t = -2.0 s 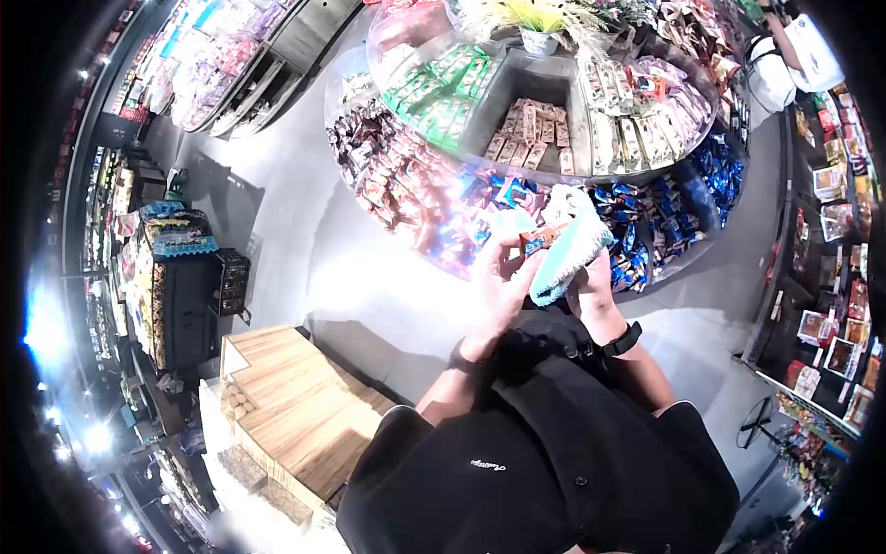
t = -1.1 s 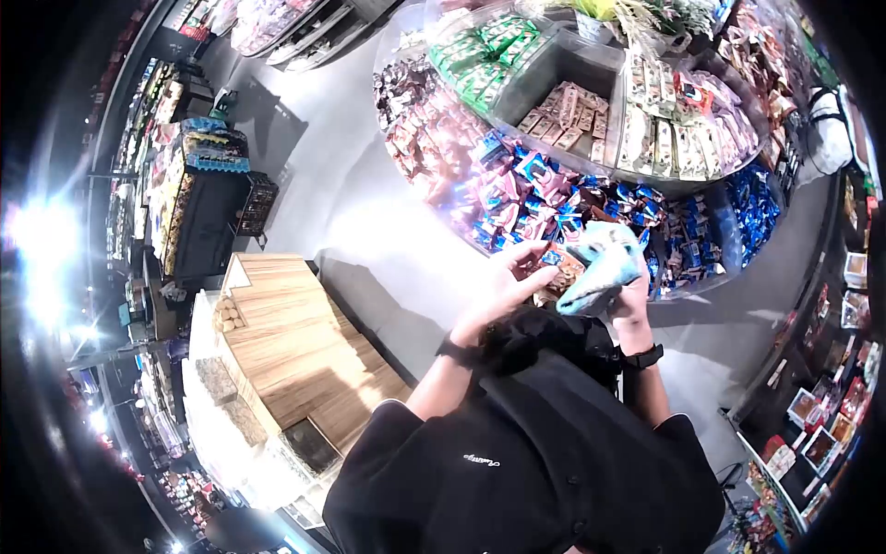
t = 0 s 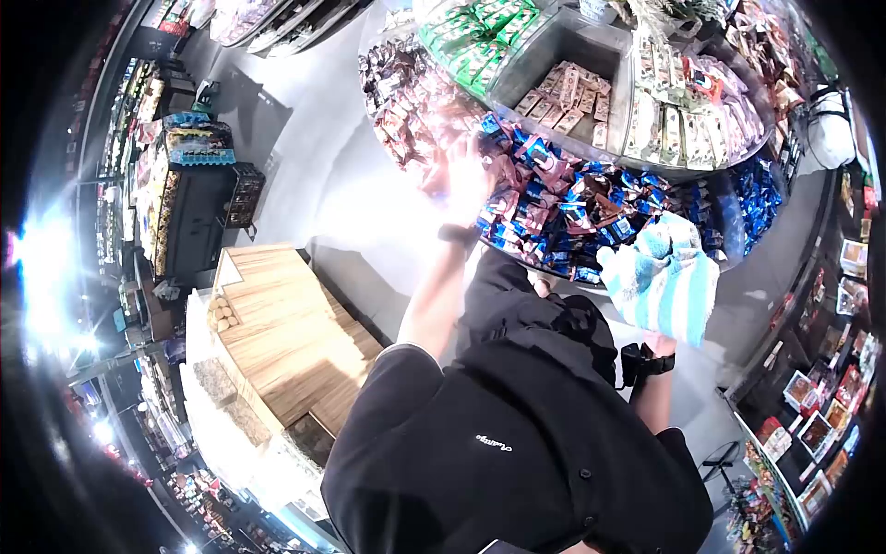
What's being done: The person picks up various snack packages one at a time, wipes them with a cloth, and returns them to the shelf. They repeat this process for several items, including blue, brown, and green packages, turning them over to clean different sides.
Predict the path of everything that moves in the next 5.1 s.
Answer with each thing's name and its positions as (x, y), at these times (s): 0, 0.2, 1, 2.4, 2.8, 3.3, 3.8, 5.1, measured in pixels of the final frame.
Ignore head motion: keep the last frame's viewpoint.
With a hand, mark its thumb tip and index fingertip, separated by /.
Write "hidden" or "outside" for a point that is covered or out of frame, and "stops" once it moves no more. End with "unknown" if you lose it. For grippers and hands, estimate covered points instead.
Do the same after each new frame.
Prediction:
blue and white striped cloth: (663, 277) (660, 280) (636, 260) (629, 237) (599, 245) (637, 235) (599, 232) (641, 233)
blue and pink snack packet: hidden hidden (542, 208) (564, 235) (553, 257) (562, 236) (550, 235) (496, 136)
left hand: (499, 159)/(477, 133) (497, 153)/(481, 120) (523, 199)/(536, 175) (560, 256)/(556, 227) (577, 256)/(576, 243) (563, 248)/(558, 229) (570, 255)/(567, 222) (499, 145)/(488, 142)
right hand: (658, 298)/(667, 264) (659, 296)/(669, 261) (630, 283)/(641, 232) (634, 240)/(647, 214) (603, 266)/(620, 213) (655, 250)/(641, 205) (603, 243)/(612, 198) (629, 261)/(639, 243)

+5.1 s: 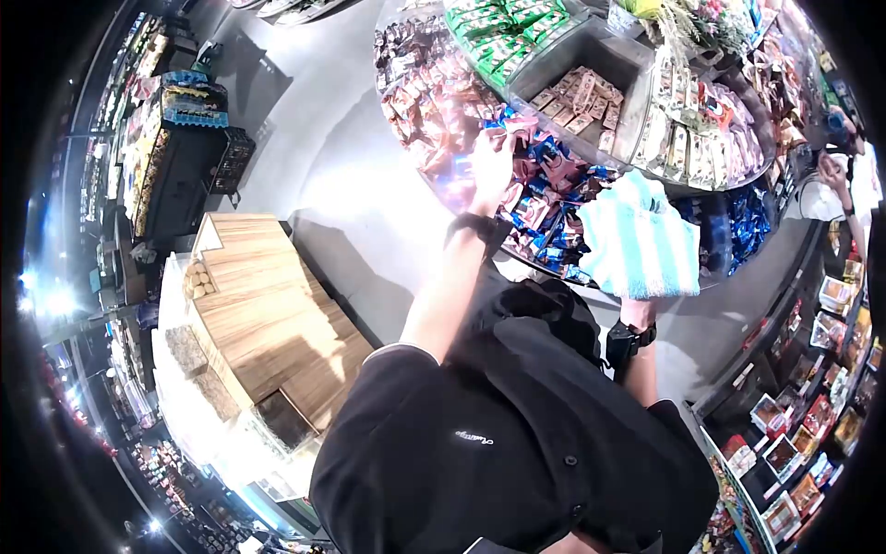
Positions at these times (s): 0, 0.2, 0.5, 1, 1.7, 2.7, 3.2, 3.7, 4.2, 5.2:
blue and white striped cloth: (640, 240) (641, 239) (635, 240) (634, 236) (606, 230) (576, 226) (614, 215) (571, 229) (601, 231) (599, 204)
blue and pink snack packet: hidden hidden hidden hidden (481, 184) (549, 236) (521, 229) (538, 231) (554, 228) hidden
left hand: (511, 137)/(500, 132) (515, 153)/(508, 139) (461, 177)/(448, 167) (464, 169)/(455, 172) (488, 196)/(476, 171) (558, 252)/(548, 218) (527, 246)/(515, 211) (531, 251)/(539, 208) (555, 239)/(558, 220) (476, 134)/(474, 129)
right hand: (625, 265)/(637, 249) (622, 267)/(636, 249) (622, 270)/(630, 254) (614, 257)/(627, 239) (578, 272)/(596, 246) (577, 246)/(583, 204) (631, 214)/(608, 193) (565, 247)/(587, 191) (607, 258)/(616, 196) (580, 210)/(607, 196)

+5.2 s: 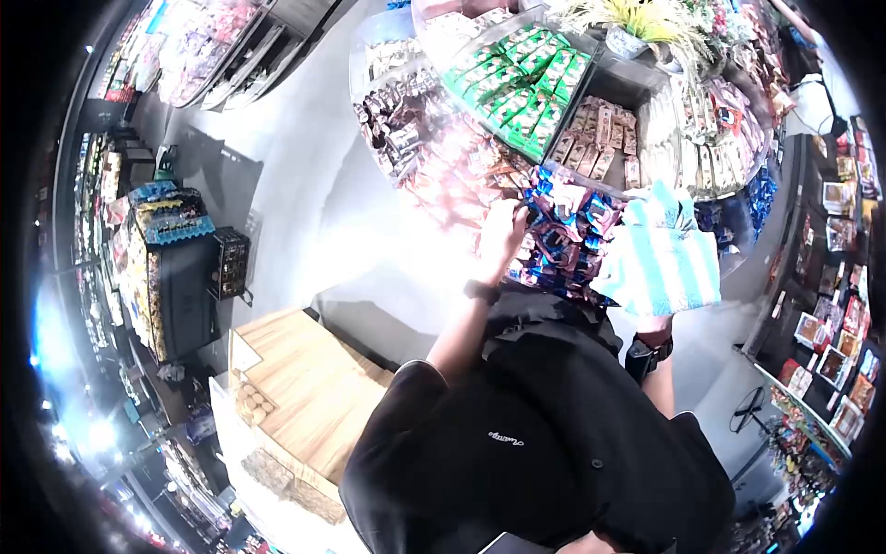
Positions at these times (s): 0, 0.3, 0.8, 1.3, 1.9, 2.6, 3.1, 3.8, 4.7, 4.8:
blue and white striped cloth: (660, 258) (637, 261) (643, 302) (628, 304) (591, 262) (591, 251) (604, 254) (585, 248) (558, 269) (556, 268)
green snack packet: hidden hidden hidden hidden (551, 177) (564, 230) (574, 226) (569, 206) (596, 216) (582, 204)
left hand: (525, 212)/(519, 205) (529, 210)/(527, 195) (519, 161)/(516, 151) (539, 127)/(520, 110) (529, 199)/(538, 176) (533, 259)/(539, 223) (543, 249)/(549, 222) (548, 264)/(551, 201) (553, 256)/(567, 200) (551, 247)/(563, 195)
right hand: (646, 268)/(665, 248) (617, 281)/(639, 264) (602, 305)/(626, 292) (594, 316)/(619, 306) (582, 259)/(566, 225) (609, 241)/(597, 213) (620, 245)/(604, 211) (603, 231)/(580, 200) (568, 252)/(570, 219) (567, 246)/(563, 218)

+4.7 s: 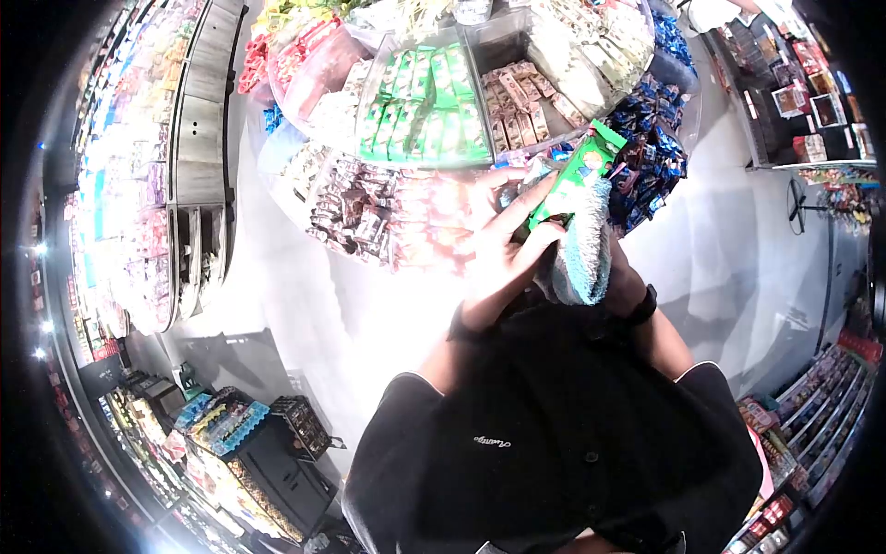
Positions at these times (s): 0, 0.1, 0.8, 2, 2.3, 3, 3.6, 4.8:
blue and white striped cloth: (581, 242) (578, 242) (572, 222) (662, 197) (676, 181) (669, 168) (652, 179) (636, 151)
green snack packet: (577, 175) (558, 174) (502, 203) hidden hidden hidden hidden hidden
green snack packet: hidden hidden hidden hidden hidden hidden (599, 160) (628, 189)
left hand: (569, 235)/(545, 181) (562, 230)/(537, 180) (538, 218)/(497, 184) (466, 122)/(452, 125) (472, 131)/(459, 133) (472, 140)/(453, 138) (591, 193)/(573, 179) (616, 225)/(583, 201)
right hand: (579, 222)/(557, 193) (573, 217)/(550, 196) (576, 216)/(571, 182) (644, 247)/(645, 223) (657, 236)/(659, 215) (664, 224)/(658, 204) (647, 220)/(641, 193) (656, 125)/(630, 114)

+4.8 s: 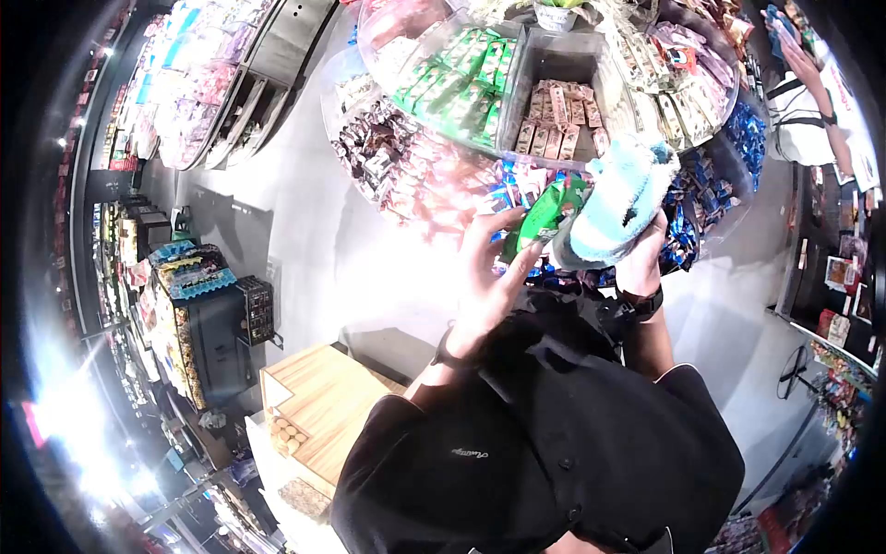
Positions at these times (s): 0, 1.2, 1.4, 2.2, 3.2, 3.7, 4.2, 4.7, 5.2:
blue and white striped cloth: (619, 202) (541, 224) (538, 224) (524, 199) (451, 157) (452, 168) (461, 183) (436, 175) (453, 169)
green snack packet: (550, 215) (478, 187) (462, 160) (432, 99) (411, 96) stops
left hand: (538, 249)/(518, 212) (511, 219)/(484, 185) (492, 196)/(473, 174) (461, 132)/(455, 112) (399, 184)/(396, 174) (458, 242)/(464, 211) (452, 214)/(456, 175) (377, 123)/(374, 119) (384, 150)/(376, 134)
right hand: (653, 188)/(632, 166) (527, 241)/(538, 193) (545, 236)/(549, 188) (555, 213)/(536, 191) (477, 190)/(483, 168) (483, 191)/(470, 175) (478, 177)/(456, 167) (480, 171)/(450, 168) (486, 159)/(452, 142)

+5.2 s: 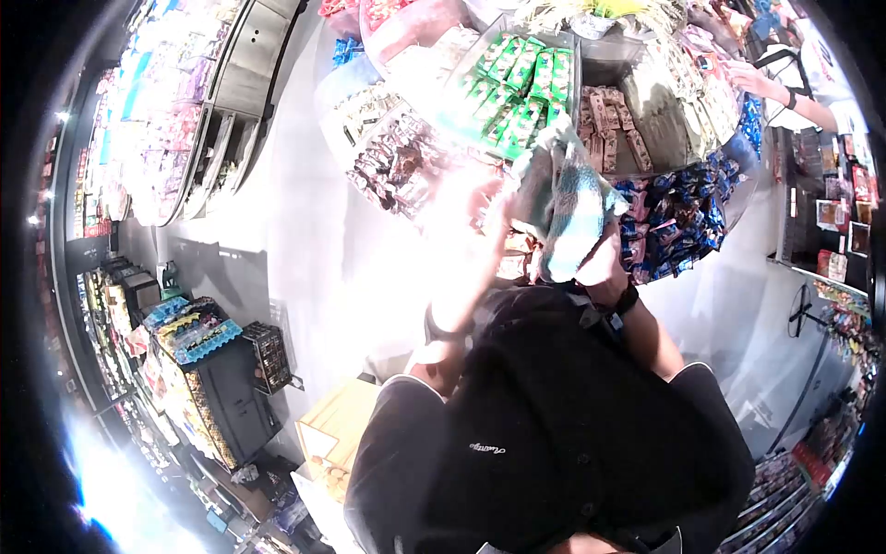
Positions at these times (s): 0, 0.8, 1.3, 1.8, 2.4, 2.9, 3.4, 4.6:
blue and white striped cloth: (569, 208) (492, 197) (508, 229) (551, 243) (582, 274) (546, 225) (586, 230) (586, 223)
green snack packet: hidden hidden hidden hidden (496, 103) (504, 170) (512, 268) (543, 238)
left hand: (510, 196)/(494, 176) (526, 282)/(534, 242) (502, 223)/(520, 212) (484, 120)/(482, 106) (491, 127)/(481, 106) (518, 243)/(526, 209) (524, 266)/(519, 229) (542, 267)/(539, 222)
right hand: (601, 196)/(566, 178) (522, 212)/(527, 177) (496, 233)/(525, 195) (567, 242)/(543, 214) (570, 266)/(546, 243) (567, 222)/(559, 193) (618, 218)/(594, 191) (578, 234)/(574, 216)

